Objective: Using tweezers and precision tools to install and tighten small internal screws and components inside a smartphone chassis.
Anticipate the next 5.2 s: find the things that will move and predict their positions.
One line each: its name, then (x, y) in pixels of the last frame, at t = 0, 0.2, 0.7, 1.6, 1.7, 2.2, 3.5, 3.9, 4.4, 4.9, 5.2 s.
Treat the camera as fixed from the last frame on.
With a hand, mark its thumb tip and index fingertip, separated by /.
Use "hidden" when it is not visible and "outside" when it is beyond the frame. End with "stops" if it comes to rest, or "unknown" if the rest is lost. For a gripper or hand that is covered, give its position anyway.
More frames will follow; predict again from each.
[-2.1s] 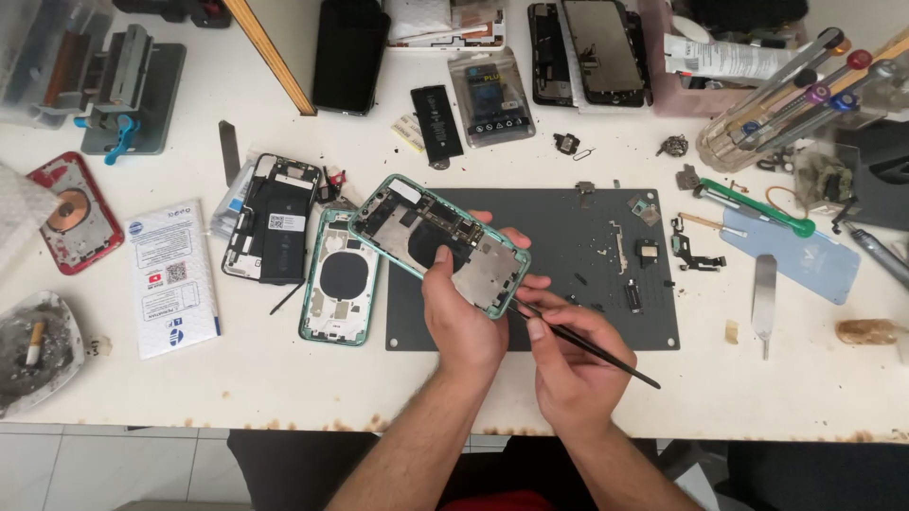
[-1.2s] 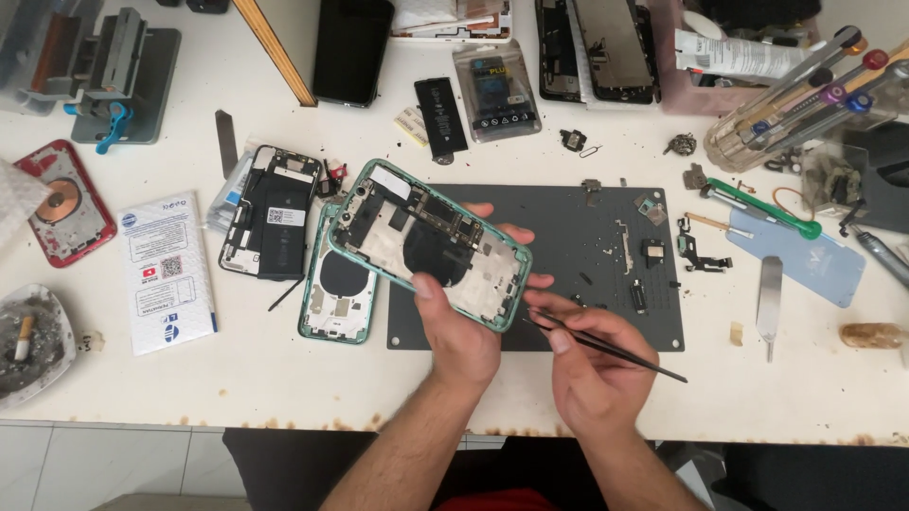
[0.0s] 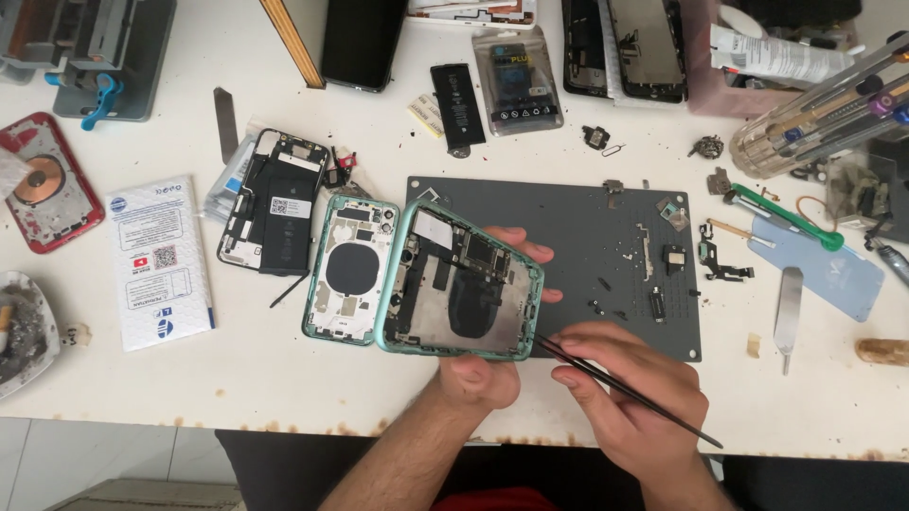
green phone chassis with logic board: (462, 284) (463, 282) (461, 282) (466, 276) (467, 264) (488, 256) (491, 248) (497, 244) (488, 240) (408, 242) (398, 240)
black tweezers: (625, 390) (623, 390) (625, 393) (643, 382) (691, 360) (698, 327) (657, 322) (635, 310) (660, 274) (635, 209) (598, 186)
left hand: (463, 374)/(511, 240) (461, 373)/(515, 240) (461, 373)/(515, 240) (473, 356)/(513, 237) (475, 332)/(507, 232) (500, 310)/(525, 231) (499, 288)/(537, 243) (499, 264)/(545, 242) (472, 258)/(534, 233) (362, 255)/(461, 222) (354, 256)/(448, 218)
right hand: (558, 374)/(566, 348) (553, 372)/(562, 346) (555, 372)/(562, 346) (576, 355)/(580, 339) (622, 341)/(630, 320) (646, 310)/(647, 296) (615, 307)/(610, 287) (603, 300)/(593, 282) (617, 280)/(605, 273) (586, 219)/(578, 211) (557, 205)/(554, 198)

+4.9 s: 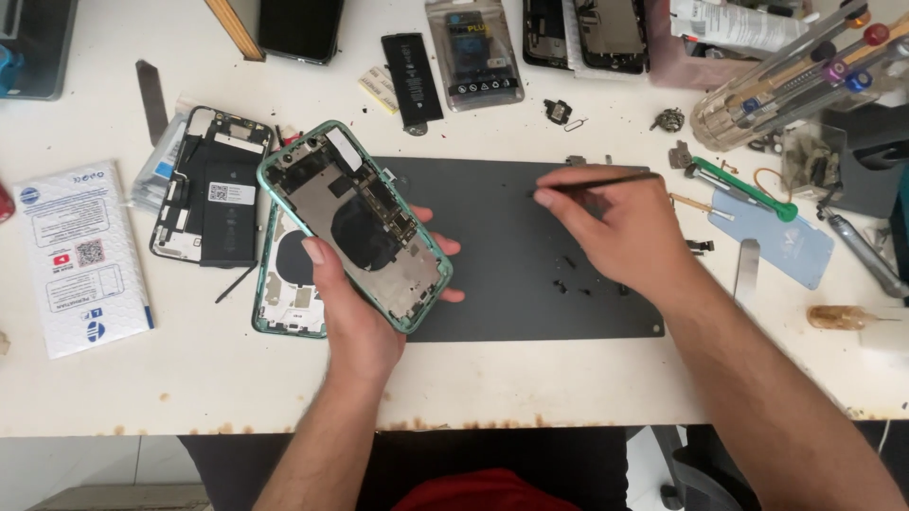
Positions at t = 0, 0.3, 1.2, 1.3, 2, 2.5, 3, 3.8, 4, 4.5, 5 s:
green phone chassis with logic board: (357, 226) (345, 224) (354, 224) (355, 224) (376, 228) (383, 229) (420, 264) (504, 353) (500, 347) (482, 332) (458, 301)
black tweezers: (596, 185) (559, 161) (553, 171) (564, 174) (610, 244) (630, 247) (630, 329) (639, 343) (638, 344) (629, 350) (665, 335)
left hand: (303, 241)/(415, 203) (295, 244)/(401, 199) (305, 241)/(405, 202) (305, 241)/(407, 202) (336, 244)/(428, 211) (339, 246)/(437, 215) (380, 333)/(480, 248) (451, 447)/(508, 276) (455, 444)/(507, 276) (433, 429)/(504, 268) (422, 410)/(489, 256)
right hand: (547, 196)/(539, 188) (518, 182)/(515, 175) (521, 191)/(518, 181) (530, 192)/(525, 184) (572, 261)/(560, 248) (584, 256)/(574, 240) (562, 327)/(553, 303) (563, 341)/(554, 319) (564, 343)/(555, 320) (562, 349)/(552, 328) (594, 323)/(586, 307)

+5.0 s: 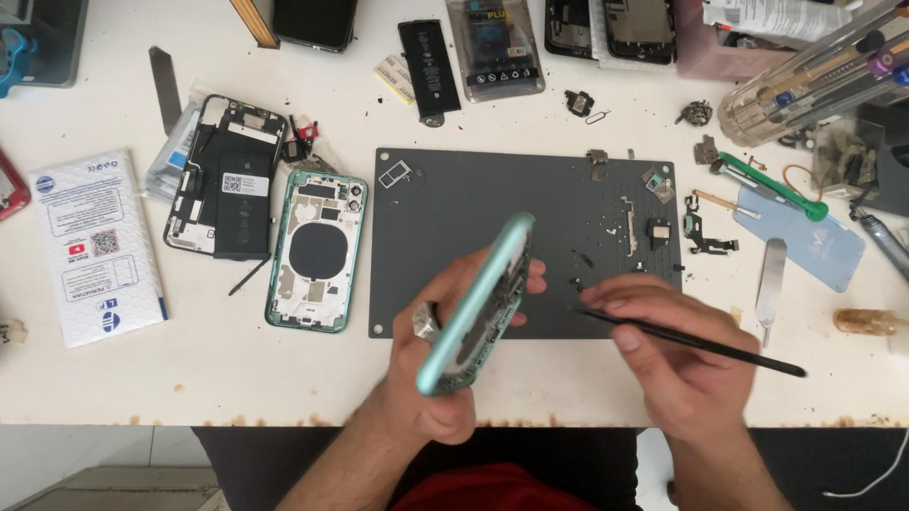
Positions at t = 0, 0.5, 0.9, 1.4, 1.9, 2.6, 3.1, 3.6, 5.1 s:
green phone chassis with logic board: (479, 305) (186, 172) (195, 168) (284, 163) (311, 157) (288, 163) (277, 169) (277, 188) (281, 209)
black tweezers: (692, 342) (789, 283) (771, 264) (799, 272) (802, 275) (791, 272) (787, 273) (784, 274) (764, 288)
left hand: (443, 421)/(510, 257) (86, 292)/(296, 136) (109, 272)/(275, 126) (244, 221)/(333, 118) (278, 205)/(336, 107) (249, 214)/(330, 116) (231, 220)/(319, 126) (229, 240)/(307, 134) (218, 246)/(320, 155)
right hand: (616, 327)/(607, 310) (729, 253)/(731, 236) (712, 235)/(719, 217) (726, 240)/(736, 227) (730, 243)/(743, 235) (727, 239)/(737, 234) (725, 240)/(732, 233) (728, 239)/(733, 232) (709, 248)/(713, 245)

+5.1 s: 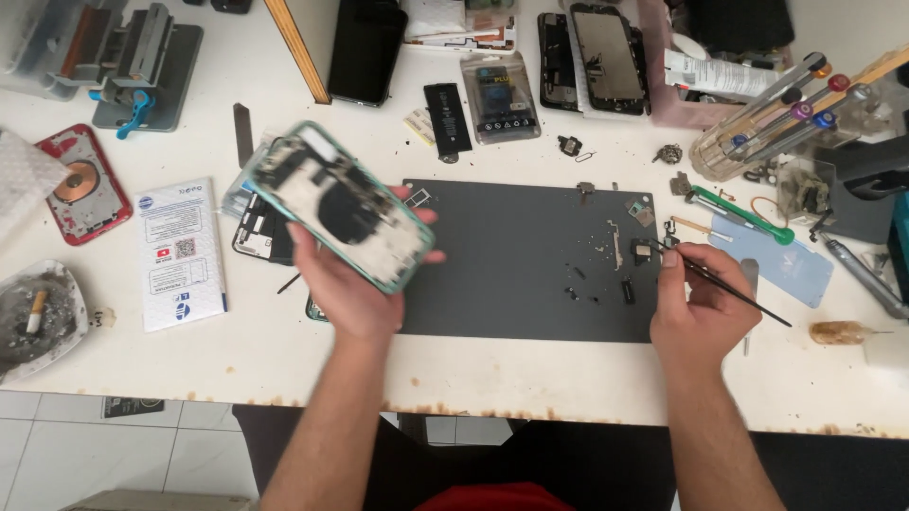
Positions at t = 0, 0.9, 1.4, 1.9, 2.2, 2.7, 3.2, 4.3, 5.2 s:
green phone chassis with logic board: (338, 207) (500, 269) (499, 272) (499, 269) (498, 269) (497, 268) (497, 268) (488, 262) (484, 263)
black tweezers: (720, 284) (584, 381) (570, 389) (567, 387) (564, 387) (565, 388) (562, 385) (563, 385) (590, 353)
left hand: (295, 229)/(366, 172) (465, 247)/(546, 272) (463, 248)/(542, 273) (463, 247)/(544, 272) (465, 248)/(542, 272) (464, 247)/(543, 271) (466, 247)/(544, 271) (460, 247)/(536, 260) (446, 257)/(533, 271)
right hand: (674, 252)/(677, 250) (541, 356)/(544, 349) (528, 357)/(527, 347) (524, 350)/(526, 340) (523, 350)/(525, 340) (525, 353)/(526, 346) (524, 348)/(527, 341) (527, 350)/(529, 343) (539, 347)/(541, 331)

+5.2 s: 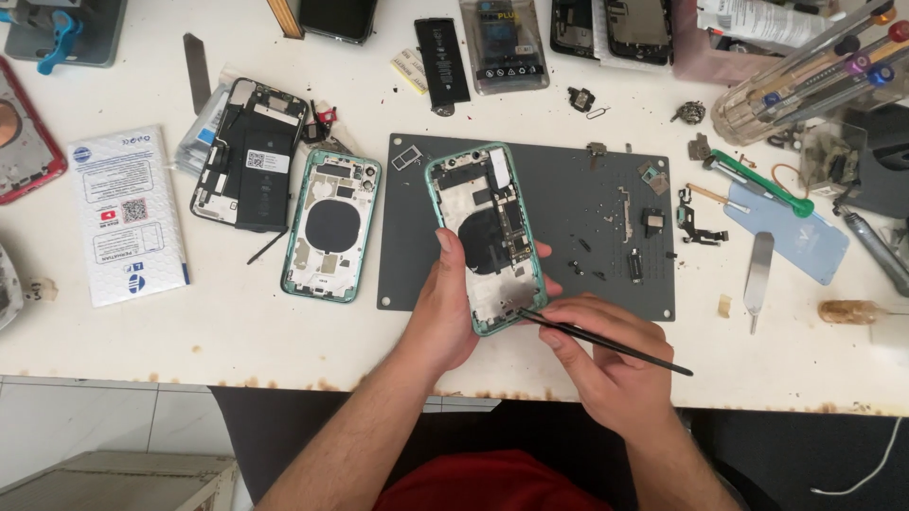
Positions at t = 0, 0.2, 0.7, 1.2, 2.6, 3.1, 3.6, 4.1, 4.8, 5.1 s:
black tweezers: (604, 342) (593, 339) (593, 338) (593, 345) (589, 343) (594, 340) (586, 340) (580, 343) (643, 258) (631, 255)
left hand: (443, 230)/(541, 246) (442, 230)/(530, 230) (446, 231)/(530, 228) (442, 229)/(531, 227) (445, 227)/(526, 225) (442, 225)/(522, 223) (439, 225)/(526, 230) (441, 223)/(537, 245) (428, 212)/(515, 223) (427, 214)/(516, 223)
right hand: (545, 333)/(549, 316) (536, 335)/(539, 315) (537, 334)/(536, 316) (536, 337)/(536, 322) (529, 332)/(535, 315) (532, 325)/(536, 313) (528, 325)/(531, 313) (523, 324)/(529, 313) (595, 249)/(599, 244) (588, 249)/(591, 243)

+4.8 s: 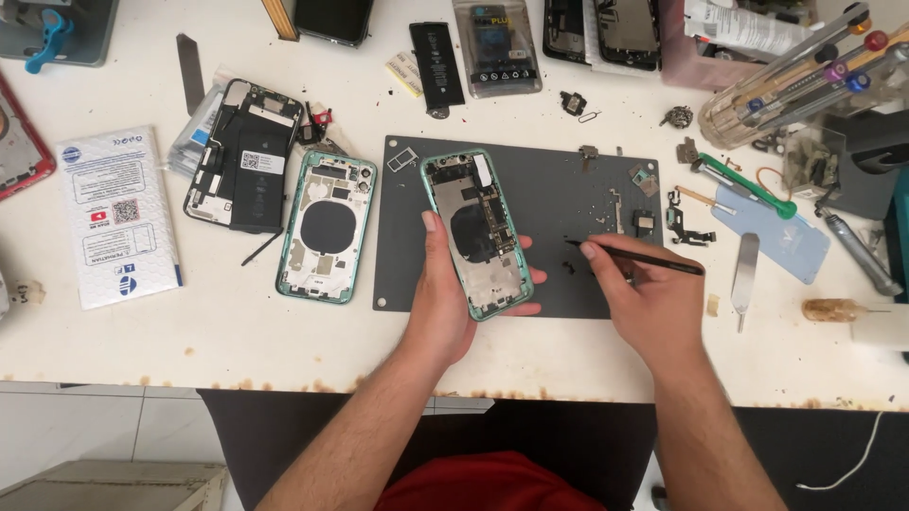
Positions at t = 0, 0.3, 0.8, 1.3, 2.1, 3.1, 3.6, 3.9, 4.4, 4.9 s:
green phone chassis with logic board: (477, 234) (478, 235) (478, 233) (486, 229) (505, 239) (503, 238) (500, 235) (487, 230) stops
black tweezers: (635, 257) (623, 255) (640, 265) (579, 361) (570, 350) (567, 352) (589, 339) (667, 270) (626, 264) (628, 267)
left hand: (425, 212)/(510, 223) (424, 213)/(511, 223) (427, 212)/(514, 222) (438, 214)/(523, 217) (457, 234)/(540, 240) (456, 230)/(540, 240) (455, 228)/(533, 233) (444, 221)/(528, 227) (444, 221)/(524, 226) (454, 219)/(530, 227)
right hand: (589, 248)/(592, 244) (582, 249)/(584, 243) (595, 249)/(599, 237) (525, 346)/(532, 326) (520, 342)/(521, 328) (519, 341)/(519, 329) (532, 336)/(535, 314) (613, 258)/(617, 253) (583, 257)/(585, 247) (585, 262)/(588, 246)

